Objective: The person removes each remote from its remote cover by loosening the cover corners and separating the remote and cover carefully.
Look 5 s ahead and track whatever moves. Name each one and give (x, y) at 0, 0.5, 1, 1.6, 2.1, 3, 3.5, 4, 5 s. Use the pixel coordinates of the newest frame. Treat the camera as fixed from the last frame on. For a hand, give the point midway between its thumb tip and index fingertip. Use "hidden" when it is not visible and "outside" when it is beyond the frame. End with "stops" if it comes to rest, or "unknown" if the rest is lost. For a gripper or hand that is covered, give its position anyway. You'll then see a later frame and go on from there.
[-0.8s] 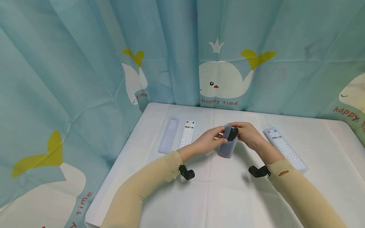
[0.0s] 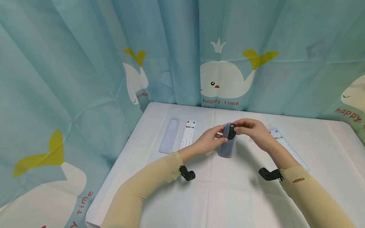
black remote control: (229, 137) (229, 138) (229, 138) (229, 137) (229, 137) (229, 135) (230, 132) (228, 129) (228, 137)
short translucent remote cover: (227, 143) (227, 144) (227, 144) (227, 146) (226, 148) (227, 147) (228, 150) (229, 152) (226, 150)
left hand: (228, 135) (226, 125) (226, 125) (223, 131) (221, 143) (223, 137) (232, 142) (234, 143) (222, 144)

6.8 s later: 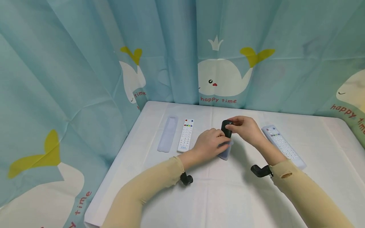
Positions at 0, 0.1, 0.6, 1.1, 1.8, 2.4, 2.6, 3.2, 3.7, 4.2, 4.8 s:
left hand: (229, 143) (231, 144) (231, 150) (225, 147) (217, 144) (216, 147) (224, 146) (230, 152) (230, 154) (225, 144) (223, 145)
right hand: (227, 124) (227, 124) (228, 124) (229, 125) (228, 127) (227, 125) (227, 125) (228, 125) (229, 126) (234, 120) (236, 116)

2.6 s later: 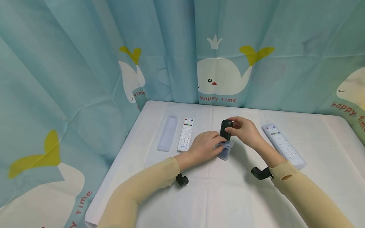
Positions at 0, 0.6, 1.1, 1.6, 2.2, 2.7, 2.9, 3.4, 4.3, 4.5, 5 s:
black remote control: (226, 134) (225, 134) (227, 134) (230, 132) (230, 128) stops
left hand: (224, 144) (230, 151) (230, 152) (225, 143) (222, 144) (222, 145) stops
right hand: (227, 124) (227, 124) (229, 124) (234, 119) (235, 114) (232, 116) (233, 117) (234, 116) (232, 117) (233, 117) (235, 116)

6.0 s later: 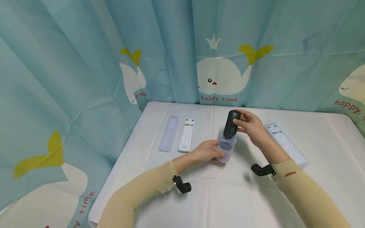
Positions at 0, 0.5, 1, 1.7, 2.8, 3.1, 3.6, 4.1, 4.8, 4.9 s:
black remote control: (230, 127) (231, 128) (230, 128) (232, 126) (228, 128) (228, 127) (229, 127) (242, 114) (237, 120) (236, 120)
short translucent remote cover: (226, 148) (226, 150) (226, 150) (226, 150) (222, 151) (222, 151) (221, 152) (218, 158) (216, 153) (216, 152)
left hand: (225, 151) (226, 151) (226, 150) (223, 146) (223, 146) (222, 146) (221, 149) (219, 154) (216, 149) (216, 148)
right hand: (234, 115) (233, 116) (232, 118) (234, 115) (231, 119) (232, 118) (234, 116) (247, 108) (240, 116) (239, 117)

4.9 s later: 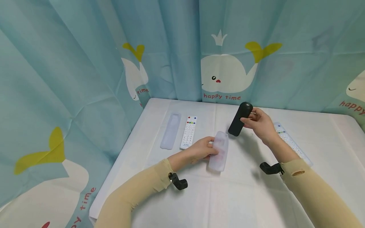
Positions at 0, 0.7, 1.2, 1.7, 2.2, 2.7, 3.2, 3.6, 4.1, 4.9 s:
black remote control: (240, 119) (233, 122) (229, 132) (228, 136) stops
short translucent remote cover: (218, 151) (214, 147) (211, 144) (212, 143) (212, 141) (212, 135) (213, 134) (214, 136) (214, 136) (212, 137)
left hand: (219, 147) (213, 143) (209, 140) (210, 139) (210, 136) (210, 130) stops
right hand: (243, 116) (235, 122) (233, 135) (231, 139) (233, 141) (234, 142) (241, 139) (244, 140) (244, 142) (249, 141)

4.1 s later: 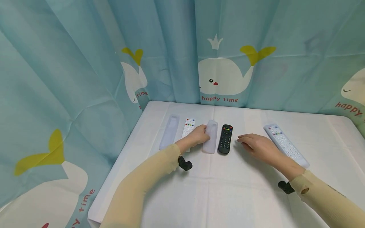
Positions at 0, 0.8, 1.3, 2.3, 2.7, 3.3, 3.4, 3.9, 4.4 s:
white remote in translucent cover: (286, 145) (286, 145) (286, 145) hidden hidden (272, 146) (272, 146) (265, 143) (258, 135)
left hand: (208, 133) (208, 131) (225, 136) (268, 156) (277, 155) (270, 148) (271, 148) (261, 142) (255, 133)
right hand: (241, 143) (246, 142) (262, 133) unknown

